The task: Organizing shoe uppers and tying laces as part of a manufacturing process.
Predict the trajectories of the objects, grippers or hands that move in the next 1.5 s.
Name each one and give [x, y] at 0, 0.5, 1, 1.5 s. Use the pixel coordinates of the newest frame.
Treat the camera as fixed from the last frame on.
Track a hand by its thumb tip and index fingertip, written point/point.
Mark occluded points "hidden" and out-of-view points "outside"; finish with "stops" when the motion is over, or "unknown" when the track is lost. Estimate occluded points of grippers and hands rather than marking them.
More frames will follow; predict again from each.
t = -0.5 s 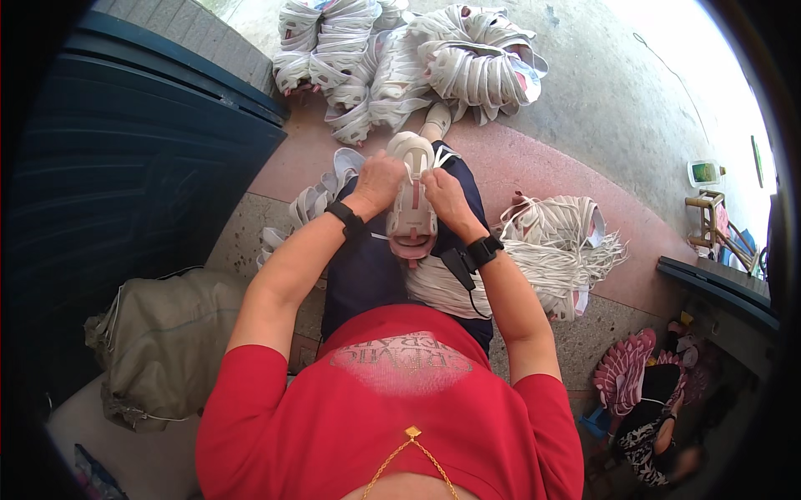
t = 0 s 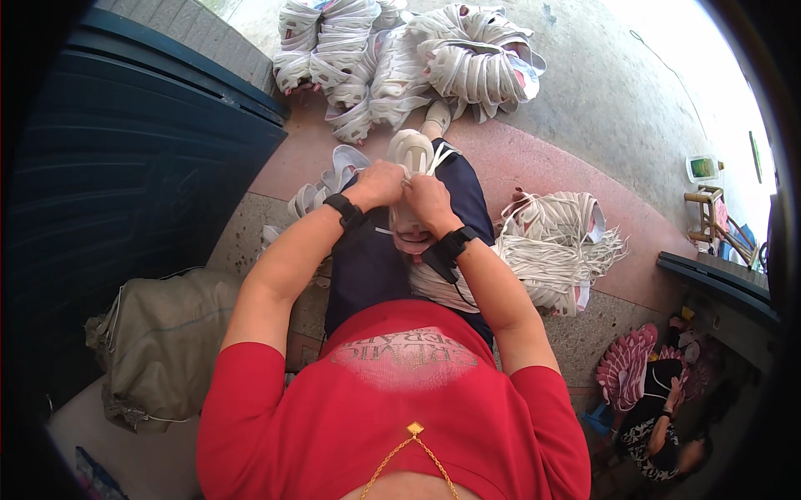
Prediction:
white and pink shoe upper: [412, 195] [414, 195] [422, 205] [421, 216]
white shoelace: [425, 167] [427, 200] [435, 181] [439, 187]
left hand: [396, 188]/[395, 182] [410, 215]/[418, 203] [428, 194]/[429, 188] [406, 190]/[409, 185]
right hand: [405, 186]/[412, 191] [423, 223]/[428, 225] [446, 183]/[433, 182] [483, 180]/[477, 174]

